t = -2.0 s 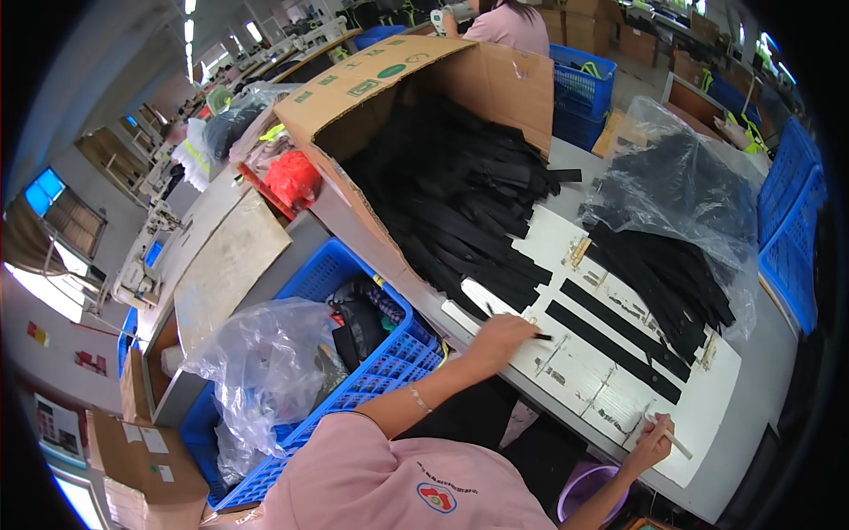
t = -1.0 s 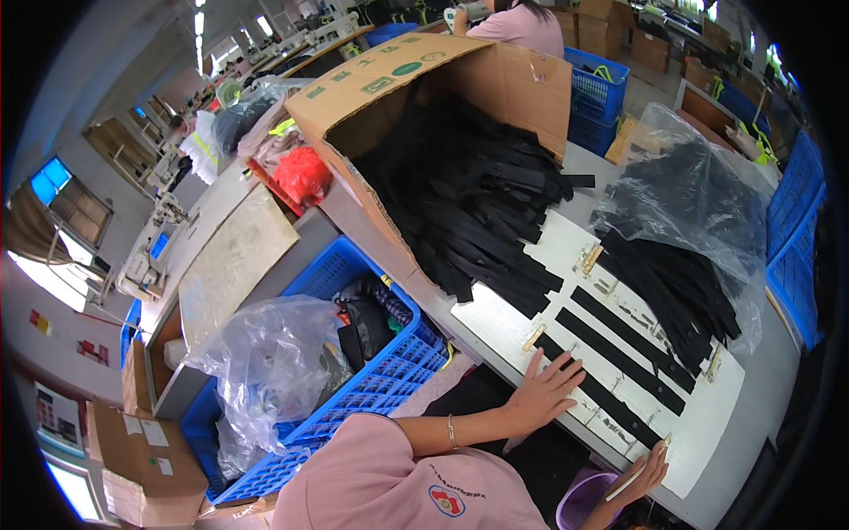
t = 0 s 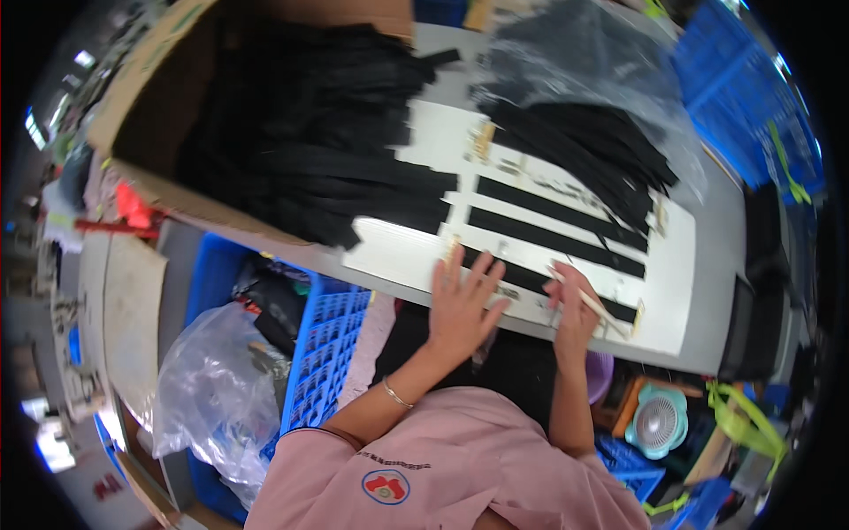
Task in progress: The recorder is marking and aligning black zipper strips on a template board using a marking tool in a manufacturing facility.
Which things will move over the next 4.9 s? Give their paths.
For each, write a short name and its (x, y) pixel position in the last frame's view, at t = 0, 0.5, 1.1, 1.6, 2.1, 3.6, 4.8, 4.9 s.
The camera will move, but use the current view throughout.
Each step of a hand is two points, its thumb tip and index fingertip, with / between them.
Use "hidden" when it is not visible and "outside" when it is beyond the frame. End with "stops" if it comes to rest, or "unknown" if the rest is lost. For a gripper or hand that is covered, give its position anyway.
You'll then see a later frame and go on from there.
white marking pencil: (592, 303) (557, 281) (544, 280) (537, 280) (604, 304) (649, 317) (634, 312) (640, 315)
left hand: (505, 304)/(502, 266) (509, 307)/(499, 267) (506, 306)/(492, 264) (503, 307)/(492, 267) (500, 303)/(488, 264) (542, 299)/(549, 290) (594, 315)/(603, 305) (595, 319)/(607, 306)
right hand: (569, 278)/(560, 265) (523, 263)/(516, 266) (514, 264)/(511, 267) (507, 272)/(505, 280) (583, 285)/(573, 291) (631, 299)/(619, 303) (618, 302)/(609, 311) (621, 306)/(611, 314)

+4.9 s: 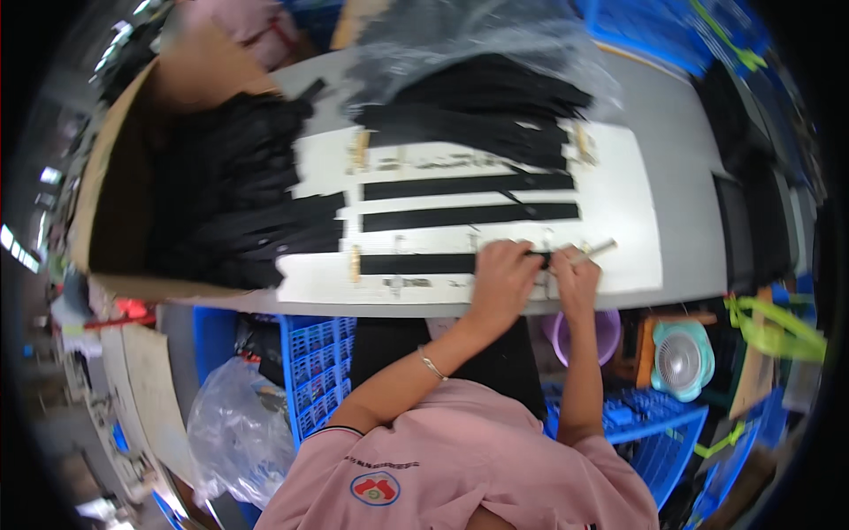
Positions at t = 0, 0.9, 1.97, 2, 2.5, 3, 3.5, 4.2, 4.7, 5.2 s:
white marking pencil: (588, 254) (606, 247) (581, 245) (580, 260) (529, 306) (572, 310) (518, 282) (449, 251) (445, 254) (527, 245)
black zipper strip: (470, 264) (471, 194) (435, 225) (443, 227) (437, 245) (471, 253) (464, 258) (474, 262) (475, 261) (467, 260)
left hand: (532, 276)/(539, 259) (351, 206)/(326, 187) (500, 261)/(503, 242) (503, 263)/(507, 244) (494, 278)/(494, 250) (432, 288)/(421, 256) (402, 290)/(388, 259) (410, 290)/(392, 261) (408, 288)/(393, 260) (402, 288)/(389, 260)
right hand: (560, 252)/(555, 264) (583, 233)/(572, 247) (560, 230)/(557, 209) (553, 237)/(550, 216) (522, 277)/(529, 256) (568, 274)/(570, 255) (486, 261)/(481, 243) (412, 249)/(414, 248) (406, 259)/(410, 265) (495, 235)/(488, 243)

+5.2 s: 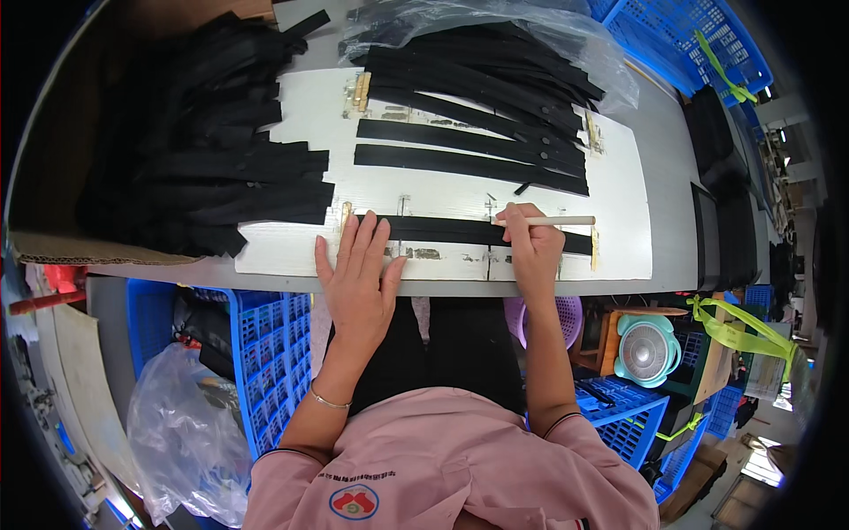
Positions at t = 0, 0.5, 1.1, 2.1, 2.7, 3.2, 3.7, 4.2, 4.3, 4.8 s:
white marking pencil: (545, 221) (538, 221) (525, 222) (588, 234) (580, 228) (605, 238) (592, 233) (584, 229) (585, 230) (534, 278)
black zipper strip: (475, 232) (476, 233) (477, 233) (471, 234) (463, 232) (465, 186) (479, 183) stops
black zipper strip: hidden hidden hidden hidden hidden hidden (228, 210) (230, 200) (231, 201) (419, 235)
left hand: (396, 260)/(383, 224) (476, 254)/(477, 234) (469, 249)/(473, 235) (541, 245)/(544, 235) (537, 243)/(540, 232) (521, 224)/(520, 198) (283, 230)/(295, 188) (251, 203)/(252, 189) (251, 198)/(254, 188) (487, 246)/(492, 224)
right hand: (512, 206)/(500, 215) (504, 209)/(494, 219) (495, 221)/(490, 234) (566, 222)/(556, 231) (559, 226)/(551, 236) (580, 225)/(567, 237) (569, 217)/(556, 226) (561, 215)/(551, 220) (560, 216)/(551, 220) (529, 246)/(536, 227)

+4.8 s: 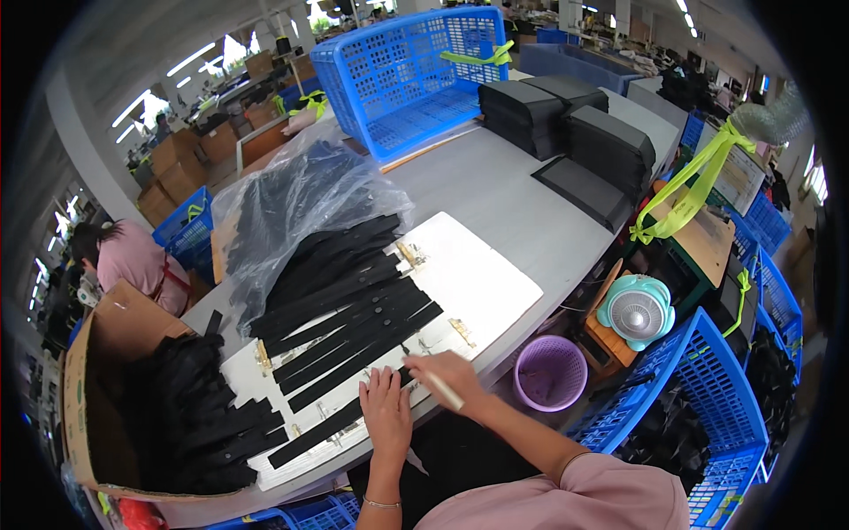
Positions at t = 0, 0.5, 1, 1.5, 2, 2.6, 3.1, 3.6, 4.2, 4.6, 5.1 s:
white marking pencil: (440, 388) (482, 375) (496, 363) (434, 384) (367, 391) (362, 394) (368, 392) (410, 357) (412, 358) (406, 365) (464, 320)
black zipper strip: (342, 419) (383, 388) (379, 385) (366, 397) (362, 400) (362, 399) (368, 398) (371, 395) (375, 393) stops
left hand: (402, 392)/(394, 376) (391, 417)/(368, 396) (354, 438)/(328, 419) (355, 439)/(327, 424) (357, 437)/(328, 422) (356, 438)/(329, 423) (355, 439)/(329, 423) (352, 441)/(327, 423) (389, 411)/(377, 397) stops
right hand: (418, 373)/(411, 359) (459, 363)/(457, 342) (475, 345)/(467, 328) (402, 374)/(391, 363) (340, 404)/(341, 404) (338, 408)/(342, 408) (345, 411)/(348, 415) (382, 366)/(387, 374) (385, 371)/(389, 379) (386, 378)/(392, 385) (438, 327)/(438, 340)

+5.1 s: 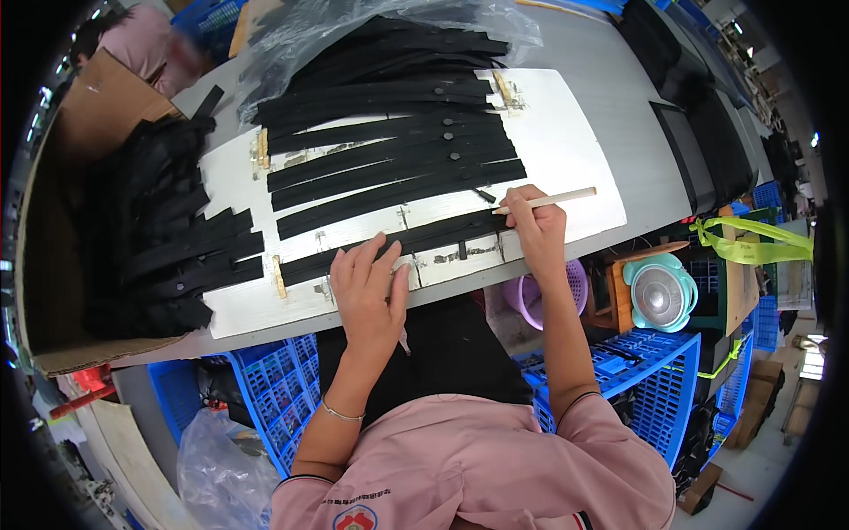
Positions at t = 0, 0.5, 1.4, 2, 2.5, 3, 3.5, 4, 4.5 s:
white marking pencil: (545, 201) (537, 202) (534, 205) (554, 209) (556, 203) (554, 201) (499, 282) (495, 305) (540, 285)
black zipper strip: (402, 192) (402, 192) (402, 192) (375, 116) stops
black zipper strip: (391, 151) (391, 151) (391, 151) (368, 96) hidden hidden hidden hidden hidden
black zipper strip: (386, 129) (386, 129) (386, 129) (366, 86) hidden hidden hidden hidden hidden
black zipper strip: (406, 241) (402, 239) (403, 238) (376, 121) stops
black zipper strip: hidden hidden hidden hidden hidden (220, 300) (347, 257) (376, 255) (413, 252)
bunch of black zipper strips: hidden (177, 262) (177, 262) (177, 262) (177, 262) (199, 276) stops
left hand: (402, 270)/(399, 247) (478, 231)/(477, 216) (475, 233)/(473, 205) (437, 111)/(416, 77) (275, 228)/(267, 191) (236, 241)/(223, 229) (440, 245)/(428, 215) (424, 276)/(402, 233) (384, 312)/(342, 268)
right hand: (511, 192)/(501, 206) (503, 194)/(495, 207) (501, 207)/(501, 221) (518, 202)/(510, 217) (524, 192)/(514, 205) (523, 191)/(514, 204) (465, 241)/(463, 213) (473, 271)/(474, 236) (526, 250)/(529, 224)

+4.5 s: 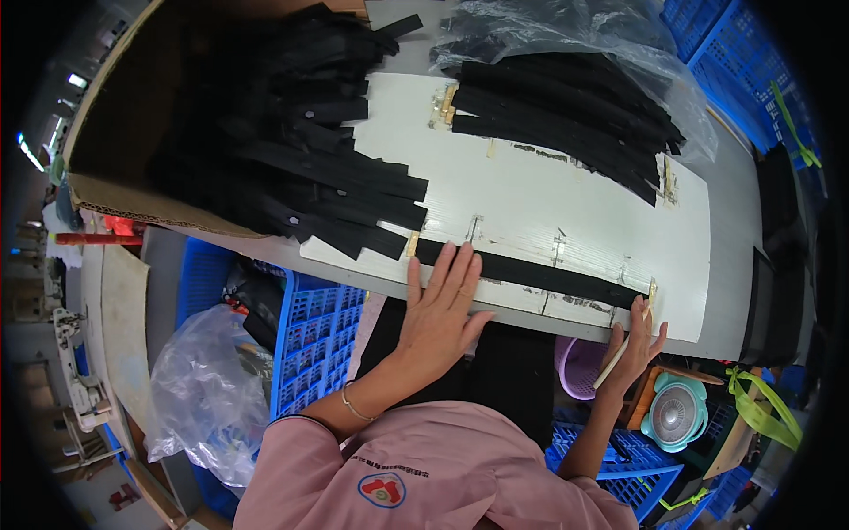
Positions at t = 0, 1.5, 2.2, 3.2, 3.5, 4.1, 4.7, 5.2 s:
white marking pencil: (614, 358) (529, 264) (539, 271) (599, 280) (603, 279) (615, 279) (635, 309) (608, 326)
black zipper strip: (537, 276) hidden (542, 272) (538, 273) (544, 267) (540, 263) (542, 241) (538, 252)
right hand: (618, 322)/(634, 303) (488, 246)/(486, 242) (498, 261)/(491, 268) (567, 258)/(563, 265) (572, 262)/(564, 274) (597, 260)/(583, 256) (637, 291)/(645, 270) (631, 302)/(637, 284)

